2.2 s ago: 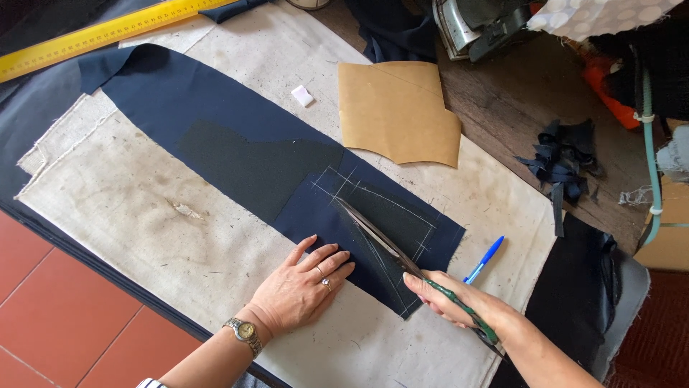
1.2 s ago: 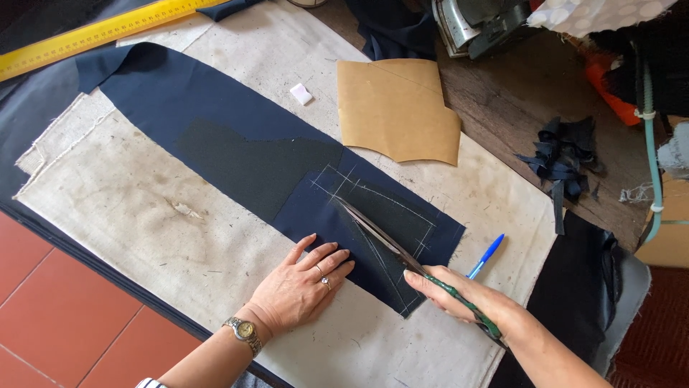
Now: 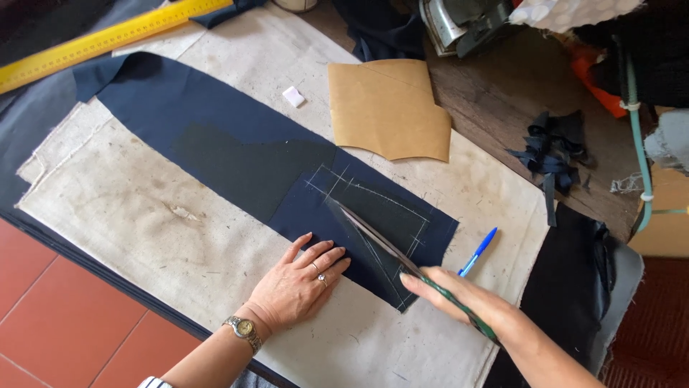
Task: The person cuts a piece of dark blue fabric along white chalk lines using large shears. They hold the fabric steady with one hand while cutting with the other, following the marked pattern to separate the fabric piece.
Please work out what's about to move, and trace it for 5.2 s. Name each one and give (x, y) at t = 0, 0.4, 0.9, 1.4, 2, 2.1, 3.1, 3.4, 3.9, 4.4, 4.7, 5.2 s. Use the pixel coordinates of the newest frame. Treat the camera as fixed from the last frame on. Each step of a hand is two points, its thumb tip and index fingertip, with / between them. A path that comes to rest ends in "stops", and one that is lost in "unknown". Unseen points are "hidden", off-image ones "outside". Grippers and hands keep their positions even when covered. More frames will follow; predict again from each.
large shears with green handles: (415, 269) (472, 305) (488, 323) (483, 320) (440, 325) (396, 320) (284, 266) (286, 262) (291, 271) (364, 296) (396, 275) (416, 260)
dark blue fabric piece with chalk lines: (263, 175) (263, 175) (264, 170) (257, 167) (262, 166) (263, 166) (268, 167) (271, 166) (268, 167) (267, 160) (275, 161) (270, 168)
left hand: (337, 281)/(350, 261) (346, 280)/(355, 259) (364, 278)/(363, 272) (225, 229)/(219, 209) (245, 223)/(244, 211) (243, 218)/(242, 213) (245, 169)/(242, 167) (245, 171)/(242, 169) (242, 173)/(236, 170) (254, 196)/(251, 194) (322, 279)/(325, 270) (320, 234)/(324, 219)
right hand: (421, 301)/(402, 286) (463, 315)/(478, 335) (476, 317)/(480, 348) (471, 317)/(479, 349) (422, 325)/(428, 350) (387, 326)/(381, 347) (281, 265)/(248, 293) (279, 262)/(248, 286) (285, 272)/(253, 298) (363, 292)/(354, 331) (393, 278)/(403, 311) (414, 262)/(422, 287)

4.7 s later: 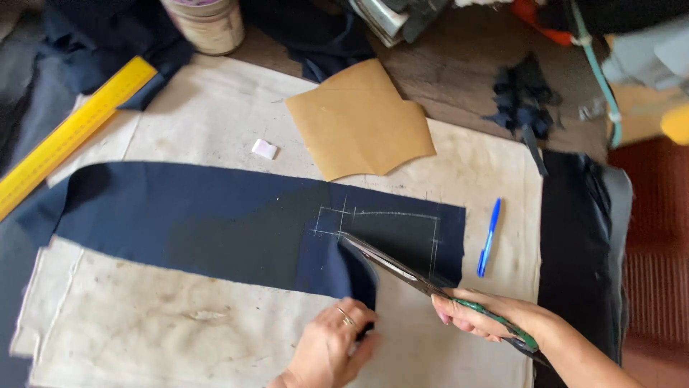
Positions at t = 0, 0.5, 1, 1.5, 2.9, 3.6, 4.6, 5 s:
large shears with green handles: (435, 291) (446, 266) (444, 265) (444, 265) (445, 261) (446, 260) (471, 274) (479, 283)
left hand: (375, 332)/(373, 321) (352, 284)/(349, 267) (348, 283)/(349, 267) (349, 283)/(349, 267) (347, 284)/(348, 268) (349, 283)/(349, 266) (377, 300)/(370, 285) (406, 331)/(409, 324)
right hand: (435, 297)/(454, 322) (447, 272)/(459, 288) (444, 277)/(452, 291) (440, 279)/(462, 285) (443, 275)/(461, 283) (448, 271)/(443, 278) (482, 298)/(467, 288) (495, 304)/(473, 289)

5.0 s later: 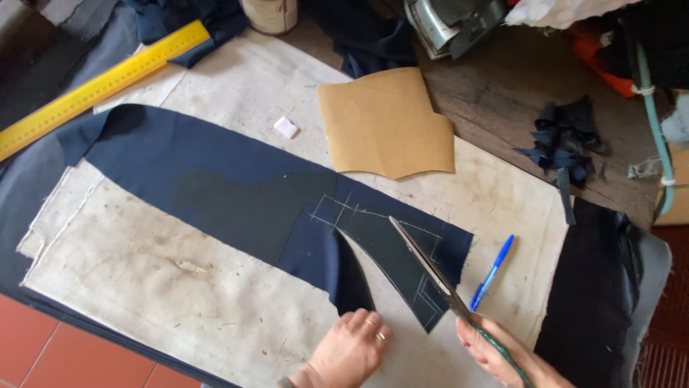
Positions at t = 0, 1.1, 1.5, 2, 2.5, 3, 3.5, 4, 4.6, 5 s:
large shears with green handles: (461, 309) (316, 350) (288, 304) (299, 287) (298, 279) (299, 279) (302, 277) (315, 339) outside outside
left hand: (373, 339)/(379, 334) (245, 253)/(253, 228) (246, 235)/(253, 222) (251, 233)/(258, 221) (252, 231)/(261, 219) (251, 232)/(260, 220) (253, 232)/(261, 221) (255, 231)/(264, 222) (322, 298)/(335, 287) (395, 320)/(412, 291)
right hand: (469, 334)/(454, 316) (314, 349)/(290, 376) (286, 312)/(258, 339) (293, 291)/(264, 314) (284, 271)/(254, 296) (287, 266)/(257, 290) (298, 266)/(270, 287) (308, 350)/(277, 367) outside outside

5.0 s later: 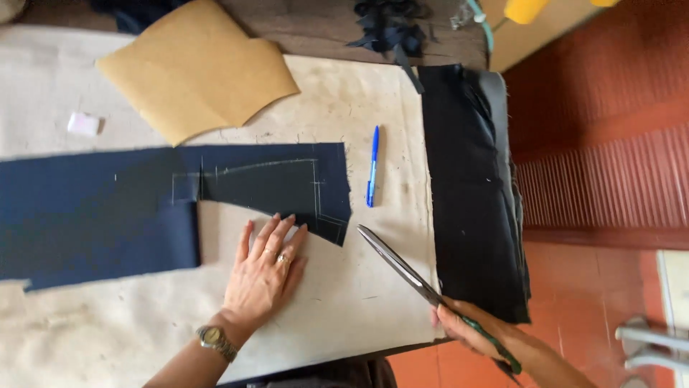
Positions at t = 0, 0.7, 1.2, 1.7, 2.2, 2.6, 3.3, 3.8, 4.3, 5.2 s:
large shears with green handles: (436, 301) (432, 247) (429, 247) (429, 246) (429, 245) (431, 245) (426, 244) (424, 244) (423, 244) (418, 243)
left hand: (301, 260)/(303, 227) (321, 263)/(318, 229) (321, 260)/(320, 230) (321, 261)/(323, 231) stops
right hand: (440, 312)/(436, 322) (476, 310)/(436, 260) (432, 258)/(442, 266) (430, 258)/(448, 264) (432, 256)/(450, 262) (432, 256)/(452, 260) (427, 256)/(447, 260) (425, 256)/(444, 260) (426, 256)/(445, 259) (419, 255)/(439, 258)

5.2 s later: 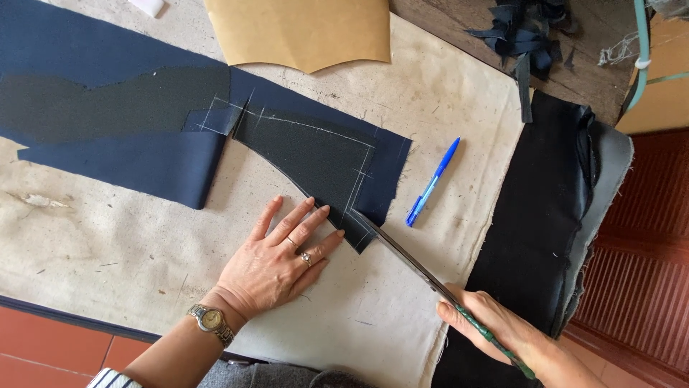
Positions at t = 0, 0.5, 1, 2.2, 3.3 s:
large shears with green handles: (441, 289) (441, 288) (443, 291) (443, 290) (436, 318)
left hand: (326, 263)/(344, 234) (326, 263)/(343, 234) (325, 262)/(344, 234) (325, 263)/(343, 234) (348, 239)/(352, 231)
right hand: (437, 304)/(458, 317) (436, 304)/(462, 317) (437, 306)/(462, 320) (436, 303)/(463, 318) (440, 377)/(427, 323)

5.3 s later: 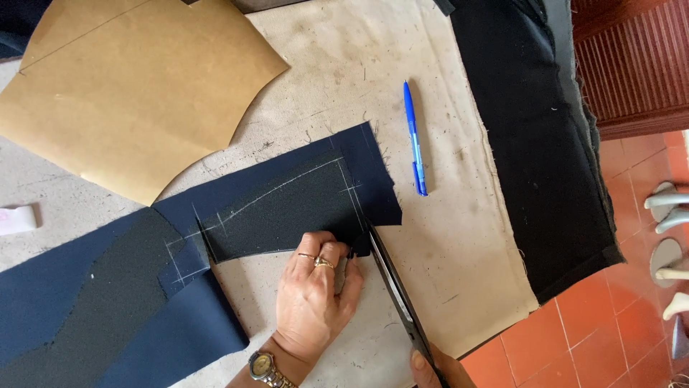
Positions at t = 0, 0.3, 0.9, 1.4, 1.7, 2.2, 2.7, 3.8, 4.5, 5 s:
large shears with green handles: hidden (419, 329) (495, 301) (504, 244) (501, 238) (500, 240) (500, 240) (509, 256) (536, 337) (488, 332)
dark blue fabric piece with chalk lines: (135, 286) (135, 285) (124, 303) (134, 310) (134, 310) (134, 310) (134, 310) (132, 302) (130, 296) (136, 294)
left hand: (353, 259)/(348, 253) (355, 259)/(349, 254) (380, 275)/(373, 258) (402, 288)/(396, 264) (396, 285)/(391, 263) (396, 284)/(392, 265) (396, 283)/(392, 263) (398, 253)/(376, 258) (389, 250)/(380, 250) (365, 255)/(357, 255)

